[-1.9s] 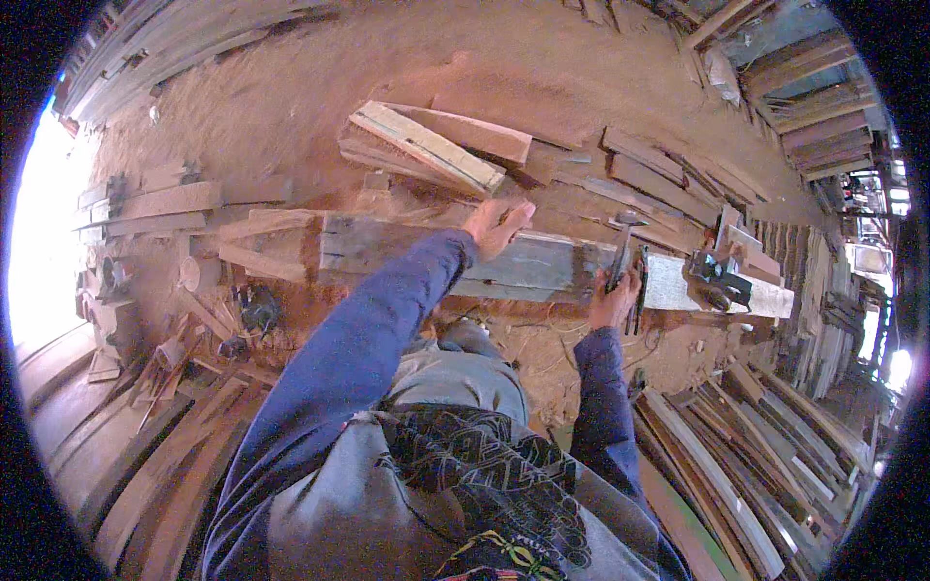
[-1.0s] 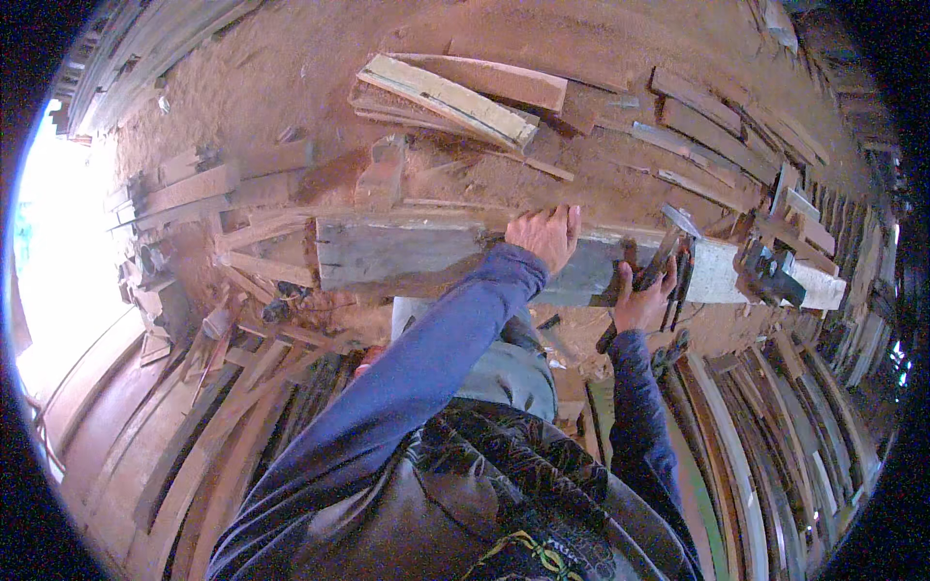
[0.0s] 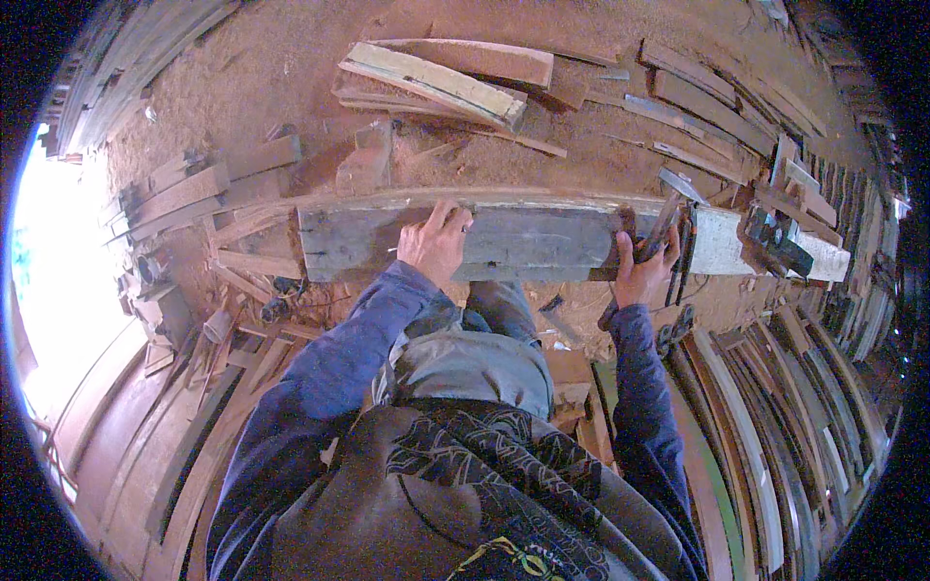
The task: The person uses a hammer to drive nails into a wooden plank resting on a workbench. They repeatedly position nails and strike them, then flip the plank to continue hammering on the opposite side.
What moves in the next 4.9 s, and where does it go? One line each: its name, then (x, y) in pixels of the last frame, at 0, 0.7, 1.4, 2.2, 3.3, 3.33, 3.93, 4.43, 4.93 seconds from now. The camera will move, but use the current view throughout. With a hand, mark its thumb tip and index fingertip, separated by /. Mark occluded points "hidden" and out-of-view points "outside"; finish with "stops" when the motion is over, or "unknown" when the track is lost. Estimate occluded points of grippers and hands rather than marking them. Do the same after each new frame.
metal hammer with dark handle: (658, 231) (659, 229) (615, 262) (543, 257) (568, 253) (583, 255) (578, 283) (592, 266) (560, 265)
long steel nail: (398, 248) (432, 220) (456, 189) (477, 187) (483, 196) (486, 196) (467, 129) (508, 195) (502, 195)
left hand: (460, 230)/(464, 222) (437, 191)/(444, 193) (451, 183)/(460, 178) (471, 196)/(478, 192) (481, 205)/(489, 200) (482, 203)/(489, 196) (477, 142)/(465, 144) (503, 199)/(513, 189) (497, 202)/(515, 199)
right hand: (620, 235)/(660, 226) (622, 234)/(659, 226) (592, 290)/(594, 273) (543, 318)/(569, 280) (554, 308)/(570, 278) (561, 307)/(573, 277) (569, 317)/(562, 307) (576, 314)/(575, 303) (564, 304)/(575, 288)

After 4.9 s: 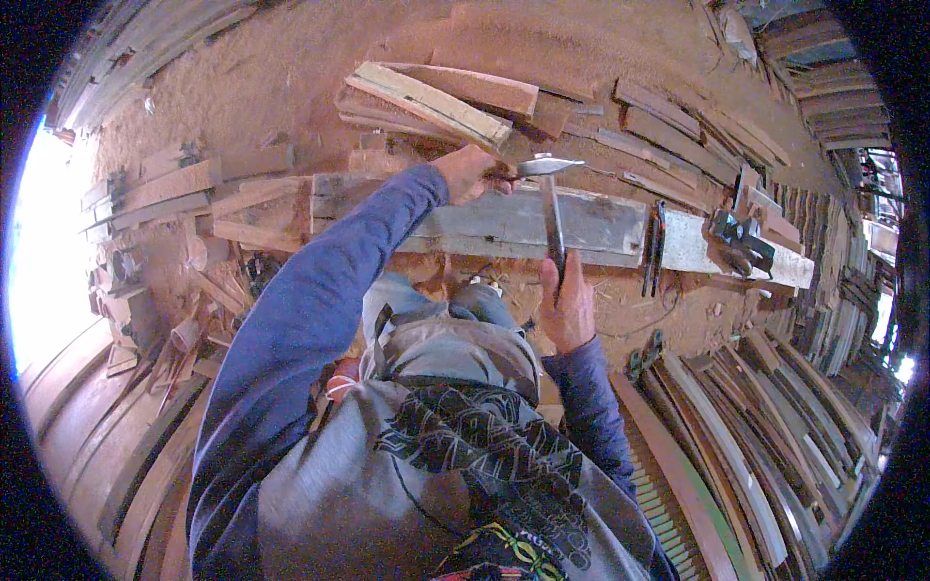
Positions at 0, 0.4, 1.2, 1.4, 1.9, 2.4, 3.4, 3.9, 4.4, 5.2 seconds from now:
metal hammer with dark handle: (554, 228) (584, 245) (656, 295) (573, 247) (610, 198) (611, 199) (603, 212) (558, 223) (577, 237) (577, 237)
long steel nail: (501, 177) (527, 181) (500, 187) (500, 188) (493, 196) (486, 204) (432, 203) (405, 203) hidden hidden
left hand: (497, 182)/(512, 182) (522, 189)/(524, 186) (493, 195)/(510, 190) (496, 197)/(511, 192) (537, 185)/(523, 201) (550, 222)/(542, 222) (461, 186)/(457, 177) (466, 200)/(467, 193) (470, 193)/(464, 179) (471, 197)/(467, 180)
right hand: (560, 259)/(566, 253) (576, 274)/(567, 268) (574, 299)/(580, 285) (559, 282)/(572, 278) (582, 219)/(609, 211) (577, 220)/(600, 225) (574, 225)/(596, 222) (576, 249)/(587, 228) (635, 238)/(648, 229) (650, 254)/(662, 254)

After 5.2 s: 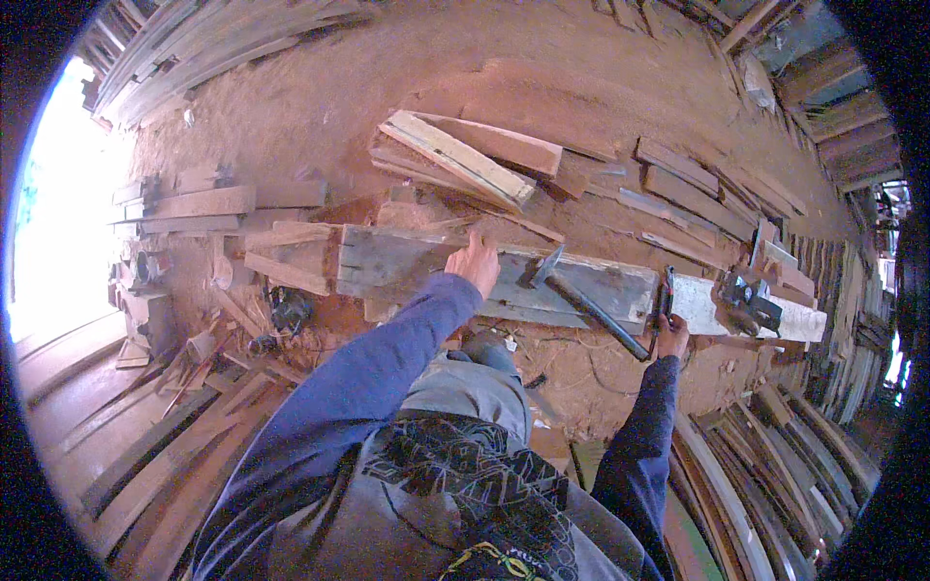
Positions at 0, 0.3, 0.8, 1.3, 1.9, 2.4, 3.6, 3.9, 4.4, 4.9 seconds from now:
long steel nail: hidden hidden (472, 233) (362, 289) hidden hidden hidden hidden hidden (439, 339)
left hand: (488, 259)/(485, 243) (488, 260)/(486, 243) (486, 231)/(479, 232) (373, 288)/(373, 287) (398, 438)/(399, 439) (421, 477)/(430, 480) (447, 446)/(449, 445) (441, 453)/(439, 450) (422, 432)/(419, 430) (452, 334)/(441, 333)
right hand: (660, 317)/(672, 317) (650, 322)/(669, 316) (655, 325)/(670, 314) (688, 295)/(699, 293) (472, 295)/(470, 284) (487, 338)/(484, 329) (550, 357)/(551, 349) (556, 377)/(559, 372) (625, 350)/(634, 340) (612, 342)/(624, 321)

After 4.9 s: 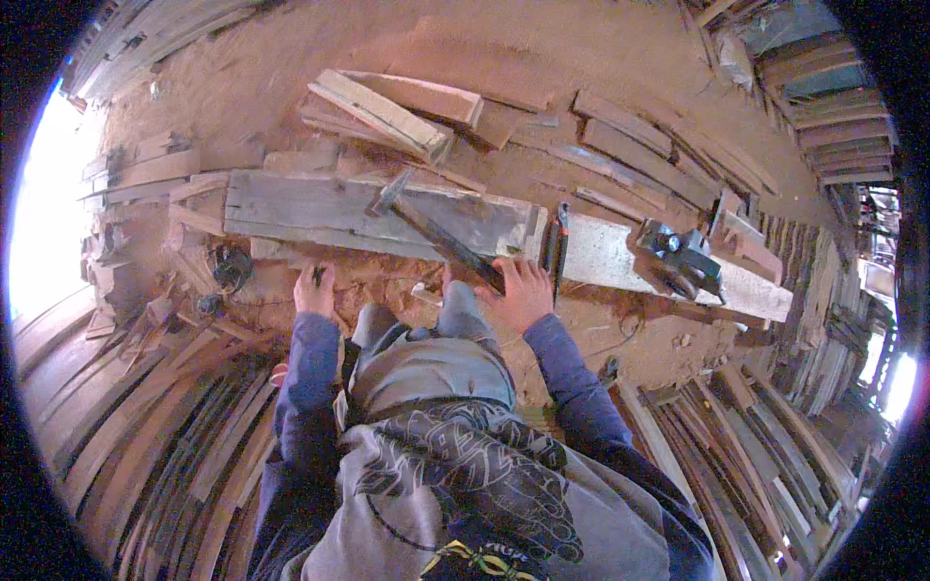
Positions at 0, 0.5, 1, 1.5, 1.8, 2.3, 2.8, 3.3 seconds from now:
metal hammer with dark handle: (436, 235) (494, 263) (538, 268) (530, 268) (529, 270) (519, 260) (532, 246) (498, 250)
long steel nail: (317, 276) (357, 217) (371, 189) (370, 199) (369, 205) (369, 215) (350, 206) (350, 204)
left hand: (328, 271)/(321, 271) (369, 216)/(362, 210) (430, 199)/(430, 188) (465, 226)/(469, 216) (464, 233)/(465, 225) (432, 209)/(427, 193) (409, 196)/(402, 185) (408, 196)/(404, 183)
right hand: (486, 283)/(503, 261) (498, 329)/(509, 307) (515, 328)/(517, 329) (511, 324)/(509, 324) (511, 323)/(507, 323) (508, 318)/(519, 304) (503, 303)/(523, 287) (495, 299)/(513, 286)

